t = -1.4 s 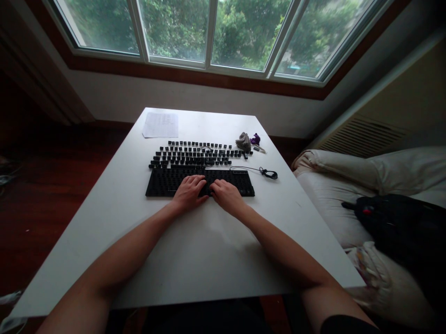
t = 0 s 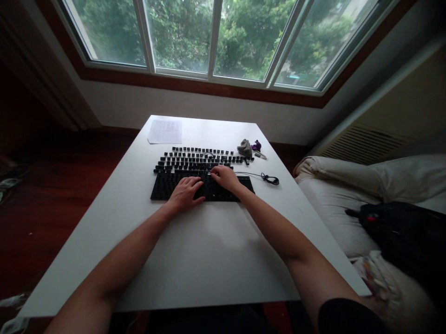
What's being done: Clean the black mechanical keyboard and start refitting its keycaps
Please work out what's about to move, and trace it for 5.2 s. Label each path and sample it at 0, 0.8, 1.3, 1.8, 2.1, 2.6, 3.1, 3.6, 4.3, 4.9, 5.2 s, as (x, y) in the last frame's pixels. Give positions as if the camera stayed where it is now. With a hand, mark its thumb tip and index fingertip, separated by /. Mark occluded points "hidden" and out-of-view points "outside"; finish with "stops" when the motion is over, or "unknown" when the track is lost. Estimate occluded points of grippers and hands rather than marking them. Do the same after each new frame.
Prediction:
small black keycap: (207, 172) (205, 170) (209, 187) (210, 192) stops
right hand: (212, 175)/(212, 175) (205, 171)/(207, 171) (211, 189)/(209, 187) (210, 195)/(209, 191) (210, 193)/(209, 190) (209, 196)/(206, 193) (209, 196)/(207, 194) (208, 197)/(208, 196) (211, 198)/(209, 196) (215, 194)/(211, 195) (216, 195)/(212, 195)

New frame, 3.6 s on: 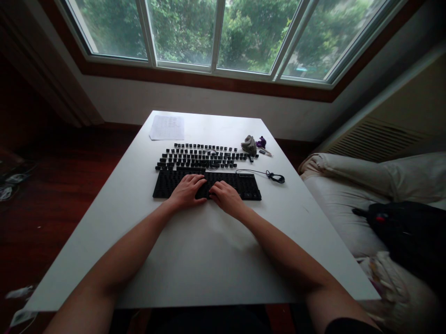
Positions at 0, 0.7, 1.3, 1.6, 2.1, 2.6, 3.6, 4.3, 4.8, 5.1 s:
right hand: (211, 195)/(210, 195) (213, 197)/(211, 195) (218, 193)/(214, 194) (219, 194)/(215, 194) (224, 192)/(219, 194) (224, 195)/(218, 197) (225, 189)/(226, 197) (228, 186)/(234, 196) (209, 171)/(207, 169) (202, 171)/(203, 167)

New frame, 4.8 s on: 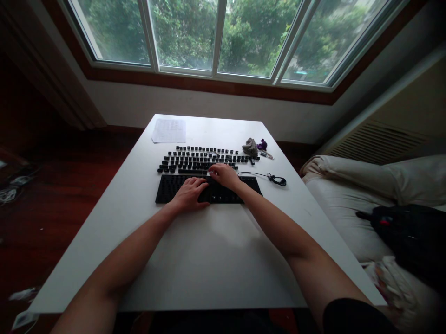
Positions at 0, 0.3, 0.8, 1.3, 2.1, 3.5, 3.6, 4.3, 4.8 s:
small black keycap: (205, 172) (204, 171) (209, 171) (209, 192) (206, 196) (210, 196) stops
left hand: (208, 203)/(210, 185) (207, 204)/(210, 185) (206, 203)/(208, 184) (199, 203)/(206, 184) (198, 202)/(205, 185) (193, 173)/(195, 170) (192, 171)/(193, 168) (194, 172)/(195, 170) (194, 184)/(195, 180)
right hand: (211, 174)/(209, 172) (204, 174)/(205, 170) (209, 171)/(210, 170) (211, 196)/(208, 193) (208, 199)/(207, 197) (214, 203)/(210, 199) (216, 204)/(212, 201) (219, 203)/(216, 200) (219, 200)/(217, 200)

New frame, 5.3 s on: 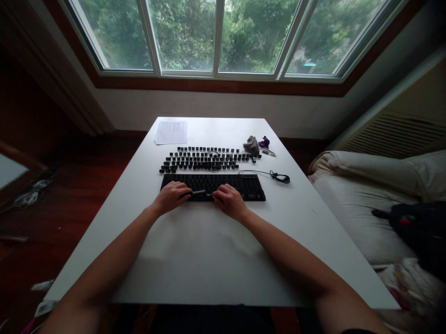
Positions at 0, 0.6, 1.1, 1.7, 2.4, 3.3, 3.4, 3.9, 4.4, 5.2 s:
left hand: (190, 196)/(192, 193) (190, 194)/(193, 192) (190, 196)/(193, 194) (190, 198)/(191, 195) (180, 186)/(183, 185) (191, 202)/(193, 199) (192, 202)/(193, 198) (193, 202)/(194, 199) (192, 199)/(192, 198) (175, 170)/(177, 169)
right hand: (215, 197)/(214, 198) (214, 197)/(213, 198) (214, 197)/(212, 198) (203, 210)/(195, 199) (206, 207)/(200, 196) (211, 197)/(208, 188) stops

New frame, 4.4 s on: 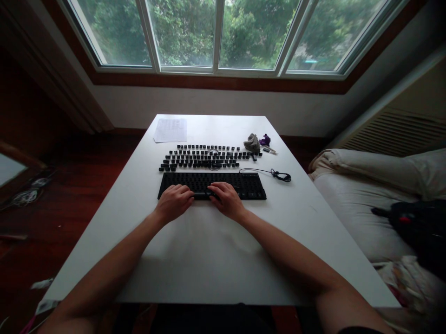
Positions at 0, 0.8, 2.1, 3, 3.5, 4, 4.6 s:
small black keycap: (174, 169) (177, 165) (176, 186) (179, 191) stops
left hand: (192, 198)/(193, 196) (175, 168)/(177, 167) (175, 189)/(176, 188) (179, 195)/(180, 192) (179, 194)/(178, 193) (178, 194)/(179, 192) (168, 171)/(173, 171)

